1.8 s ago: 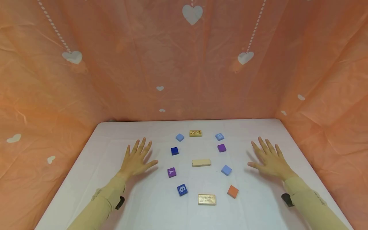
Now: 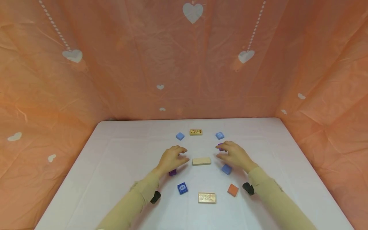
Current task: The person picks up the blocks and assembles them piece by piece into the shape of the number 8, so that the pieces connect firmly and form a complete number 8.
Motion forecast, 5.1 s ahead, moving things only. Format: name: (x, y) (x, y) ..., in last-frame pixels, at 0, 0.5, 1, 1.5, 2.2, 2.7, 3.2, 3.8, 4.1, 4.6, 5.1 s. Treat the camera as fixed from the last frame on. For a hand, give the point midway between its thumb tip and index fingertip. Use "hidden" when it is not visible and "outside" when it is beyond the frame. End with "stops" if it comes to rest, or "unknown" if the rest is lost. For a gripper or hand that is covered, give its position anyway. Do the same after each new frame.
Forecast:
plain light blue square tile: (227, 169) (227, 169) (227, 169) (227, 169) (227, 169) (227, 169) (227, 169) (226, 168) (224, 167) (219, 167) (216, 166)
left hand: (186, 155) (190, 161) stops
right hand: (214, 152) (208, 159) (208, 160) (207, 161) (208, 160) (213, 161) (227, 164) (225, 168) (223, 167) (218, 168) (216, 167)

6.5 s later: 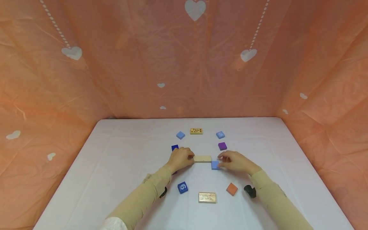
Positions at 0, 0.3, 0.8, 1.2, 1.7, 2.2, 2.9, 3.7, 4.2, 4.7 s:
plain purple square tile: (223, 146) (223, 146) (223, 146) (222, 146) (221, 147) (217, 150) (214, 153) stops
right hand: (216, 163) (220, 155) (223, 145) (223, 145) (222, 147) (217, 150) (214, 153) stops

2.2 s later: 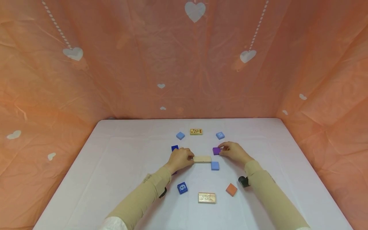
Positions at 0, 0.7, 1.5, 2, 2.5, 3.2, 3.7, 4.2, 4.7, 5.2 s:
plain dark blue square tile: (175, 148) (175, 148) (175, 148) (175, 148) (175, 148) (175, 148) (175, 149) (175, 150) (177, 150) (183, 152)
left hand: (192, 160) (192, 160) (192, 160) (191, 160) (189, 157) (176, 149) (171, 149) (171, 150) (173, 151) (178, 152)

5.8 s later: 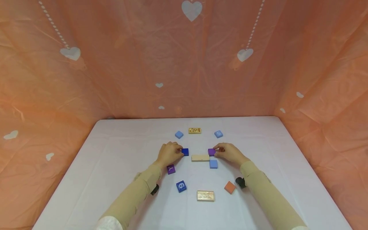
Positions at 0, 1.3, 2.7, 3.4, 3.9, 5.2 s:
purple tile with letter Y: (171, 169) (171, 169) (171, 169) (171, 169) (171, 169) (179, 167)
left hand: (181, 152) (184, 153) (181, 153) (171, 167) (166, 171) (175, 168)

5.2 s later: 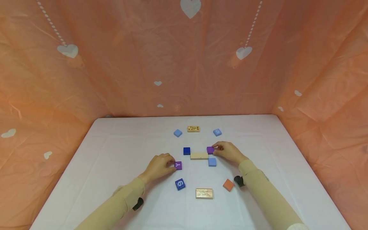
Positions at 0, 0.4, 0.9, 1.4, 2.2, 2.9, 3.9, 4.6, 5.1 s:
purple tile with letter Y: (178, 165) (184, 165) (187, 164) stops
left hand: (174, 166) (180, 165) (183, 164) stops

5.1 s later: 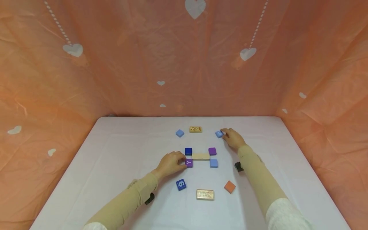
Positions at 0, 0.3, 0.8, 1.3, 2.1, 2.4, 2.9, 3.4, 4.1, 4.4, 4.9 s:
light blue tile with white marking: (219, 134) (218, 136) (214, 140) (210, 142) stops
left hand: (185, 163) (185, 164) (185, 163) (185, 163) (185, 164) (184, 164) (184, 164) (184, 164) (184, 164) (180, 159) (173, 144)
right hand: (220, 133) (219, 135) (214, 139) (211, 142) stops

